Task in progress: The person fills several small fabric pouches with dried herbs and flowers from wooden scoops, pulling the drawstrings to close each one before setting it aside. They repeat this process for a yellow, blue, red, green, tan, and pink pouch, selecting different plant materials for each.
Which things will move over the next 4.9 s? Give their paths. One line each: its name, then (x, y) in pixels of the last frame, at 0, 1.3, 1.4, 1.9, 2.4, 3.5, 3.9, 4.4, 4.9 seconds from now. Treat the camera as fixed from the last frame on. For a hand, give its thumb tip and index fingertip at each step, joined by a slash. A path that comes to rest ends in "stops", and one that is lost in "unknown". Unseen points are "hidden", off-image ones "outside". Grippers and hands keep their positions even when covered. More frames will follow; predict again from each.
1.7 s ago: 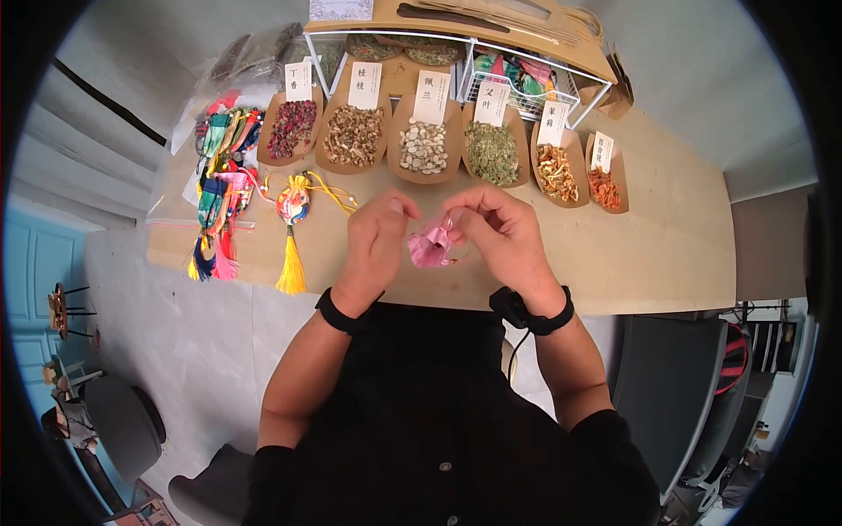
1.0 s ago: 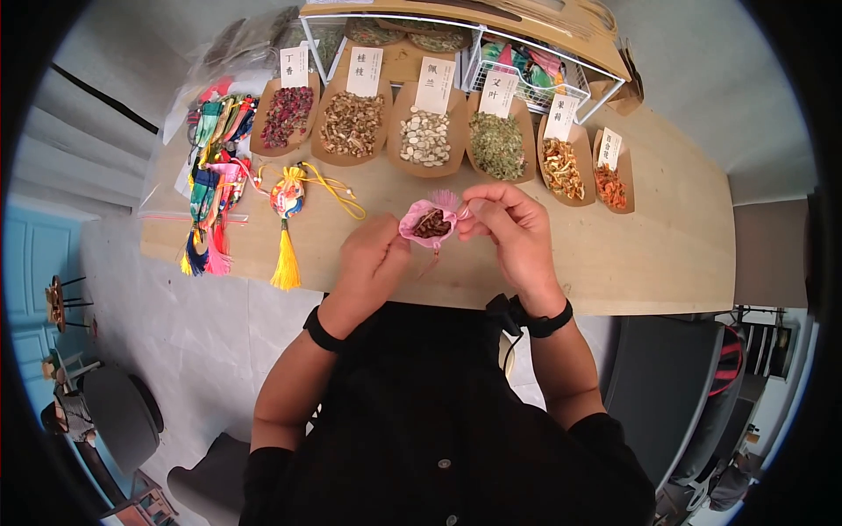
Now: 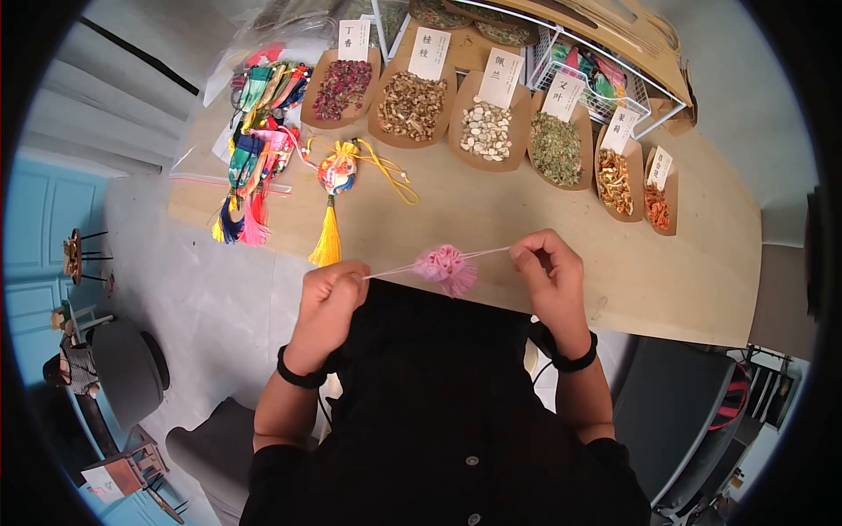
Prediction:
pink drawstring pouch with pink tassel: (443, 267) (386, 193) (386, 191) (402, 192) (404, 184) (395, 183) stops
teal and navy pouch with navy tassel: (245, 162) (245, 162) (245, 162) (245, 162) (245, 162) (228, 157) (305, 187) (432, 218) (444, 216)
left hand: (354, 278)/(350, 304) (372, 207)/(345, 173) (386, 214)/(362, 179) (408, 206)/(383, 181) (417, 204)/(383, 178) (246, 164)/(214, 155) (319, 205)/(277, 179) (449, 232)/(407, 196) (447, 231)/(429, 195)
right hand: (516, 252)/(520, 254) (459, 204)/(457, 205) (459, 207)/(457, 205) (481, 220)/(473, 217) (486, 220)/(479, 215) (482, 222)/(477, 218) (432, 216)/(427, 188) (457, 236)/(464, 203) (463, 233)/(474, 220)

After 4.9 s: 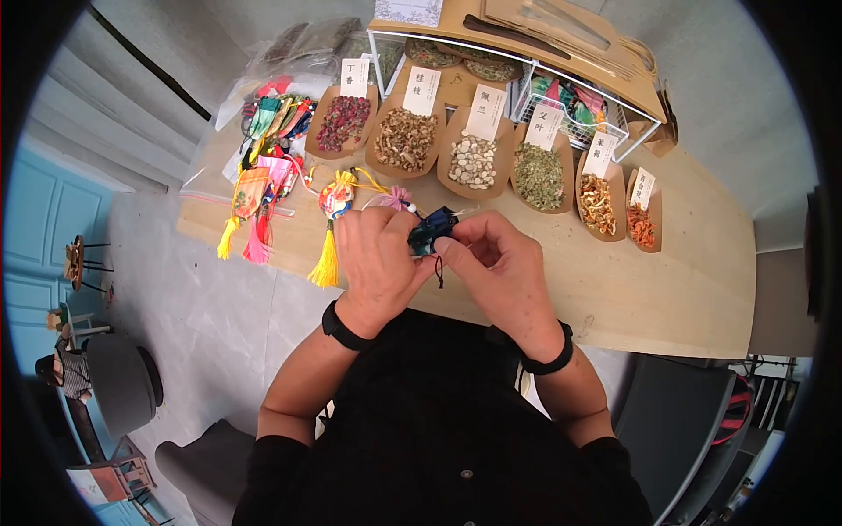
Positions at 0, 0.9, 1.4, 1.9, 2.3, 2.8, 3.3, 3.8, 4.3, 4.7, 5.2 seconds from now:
teal and navy pouch with navy tassel: (428, 233) (453, 222) (458, 227) (450, 235) (445, 224) (439, 223) (453, 239) (441, 231) (444, 203) (448, 191) (453, 177)
left hand: (432, 249)/(413, 213) (455, 249)/(441, 177) (462, 249)/(451, 186) (461, 253)/(445, 204) (450, 243)/(431, 197) (456, 249)/(434, 198) (453, 252)/(451, 211) (451, 250)/(430, 204) (456, 226)/(425, 189) (457, 216)/(428, 179) (458, 203)/(432, 167)
right hand: (443, 246)/(454, 236) (466, 260)/(469, 251) (462, 270)/(464, 258) (466, 266)/(465, 251) (487, 233)/(479, 212) (470, 233)/(462, 215) (459, 253)/(457, 244) (485, 237)/(480, 217) (482, 171)/(485, 144) (464, 172)/(464, 145) (475, 157)/(473, 147)

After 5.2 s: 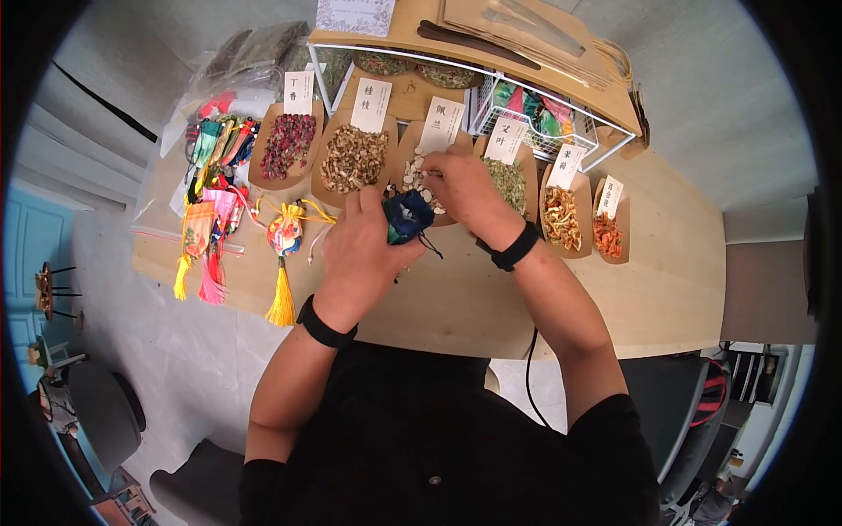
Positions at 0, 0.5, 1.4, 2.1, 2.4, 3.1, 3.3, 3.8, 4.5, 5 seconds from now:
teal and navy pouch with navy tassel: (405, 217) (415, 194) (425, 197) (426, 198) (413, 189) (396, 195) (398, 196) (399, 198) (418, 200) (400, 187)
left hand: (412, 240)/(383, 203) (429, 215)/(393, 183) (430, 221)/(397, 184) (436, 224)/(404, 186) (424, 214)/(389, 180) (406, 219)/(372, 187) (407, 220)/(374, 186) (406, 224)/(375, 186) (422, 225)/(397, 185) (408, 211)/(376, 176)
right hand: (430, 181)/(428, 169) (436, 177)/(433, 165) (437, 181)/(432, 168) (431, 182)/(427, 171) (444, 170)/(441, 159) (436, 200)/(438, 179) (438, 194)/(433, 176) (437, 187)/(430, 176) (435, 192)/(429, 184) (447, 186)/(446, 167)

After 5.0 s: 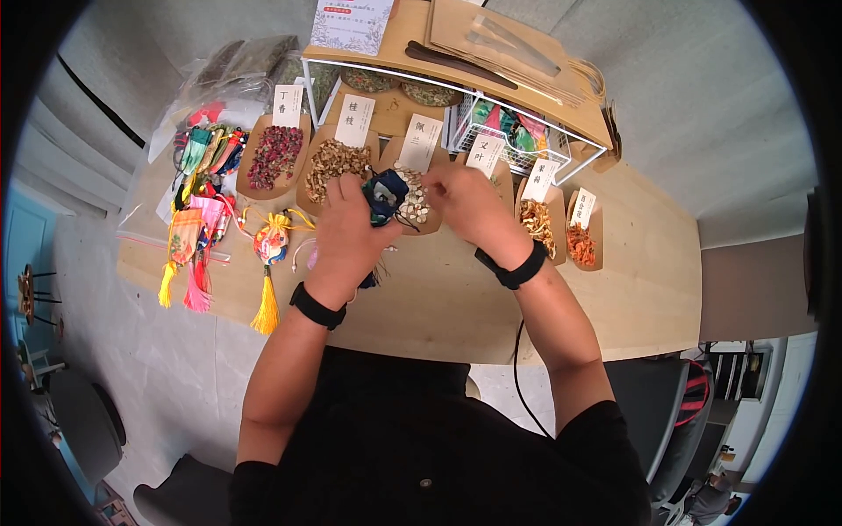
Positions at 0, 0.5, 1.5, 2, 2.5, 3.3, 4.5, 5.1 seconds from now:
teal and navy pouch with navy tassel: (384, 199) (379, 200) (395, 207) (401, 204) (404, 197) (443, 244) (408, 343) (387, 283)
left hand: (391, 222)/(361, 188) (390, 221)/(356, 191) (399, 232)/(372, 194) (414, 224)/(381, 194) (431, 221)/(380, 185) (455, 262)/(426, 217) (328, 322)/(333, 357) (359, 286)/(341, 271)
right hand: (428, 198)/(427, 180) (408, 210)/(410, 185) (418, 185)/(417, 177) (416, 195)/(409, 181) (455, 210)/(450, 188) (476, 258)/(469, 251) (484, 324)/(480, 329) (450, 265)/(442, 258)

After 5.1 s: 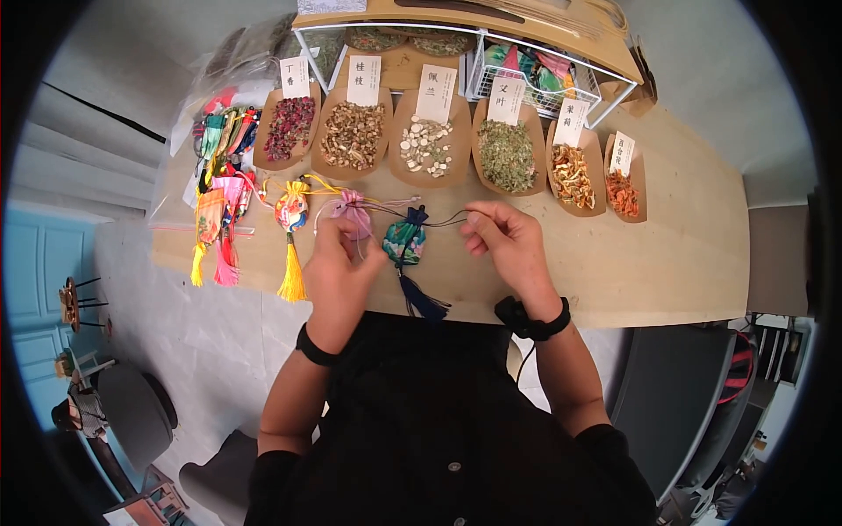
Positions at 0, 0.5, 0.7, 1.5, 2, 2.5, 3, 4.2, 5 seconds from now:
teal and navy pouch with navy tassel: (405, 239) (415, 226) (413, 222) (408, 218) stops
orange pouch with yellow tassel: (209, 216) (209, 216) (209, 216) (212, 208) (216, 242) (444, 229) (484, 199) (499, 242) (494, 163)
left hand: (377, 244)/(357, 230) (425, 245)/(402, 211) (420, 244)/(396, 211) (227, 213)/(190, 203) (237, 247)/(205, 229) (446, 249)/(435, 207) (498, 225)/(469, 188) (490, 268)/(486, 228) (486, 191)/(470, 147)
right hand: (474, 217)/(466, 210) (487, 250)/(487, 231) (494, 259)/(490, 242) (501, 259)/(498, 252) (488, 260)/(483, 255) (532, 218)/(532, 203) (514, 183)/(523, 150) (511, 172)/(518, 148) (516, 151)/(522, 136)

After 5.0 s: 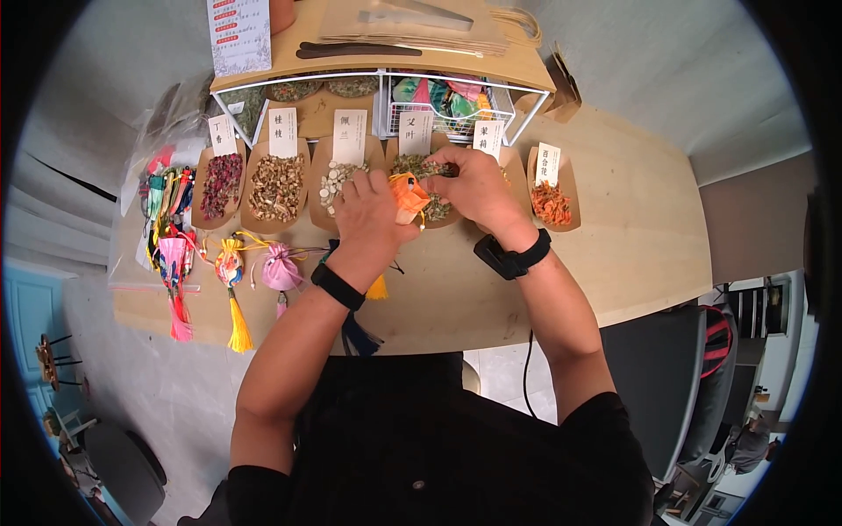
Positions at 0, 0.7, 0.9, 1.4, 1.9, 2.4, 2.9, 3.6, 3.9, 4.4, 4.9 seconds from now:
orange pouch with yellow tassel: (407, 199) (418, 186) (421, 188) (416, 196) (405, 194) (398, 199) (408, 189) (423, 189) (411, 181) (392, 178) (390, 195)
left hand: (404, 227)/(382, 187) (416, 216)/(392, 175) (419, 217)/(396, 175) (405, 222)/(389, 177) (398, 220)/(375, 179) (394, 224)/(370, 183) (405, 216)/(378, 175) (421, 215)/(399, 173) (416, 206)/(391, 169) (396, 200)/(368, 170) (392, 216)/(368, 180)
right hand: (427, 184)/(433, 167) (431, 174)/(424, 157) (436, 170)/(423, 158) (440, 202)/(440, 172) (437, 217)/(434, 186) (436, 192)/(428, 177) (433, 182)/(432, 162) (435, 179)/(419, 158) (445, 164)/(436, 142) (422, 217)/(425, 175) (433, 190)/(430, 178)

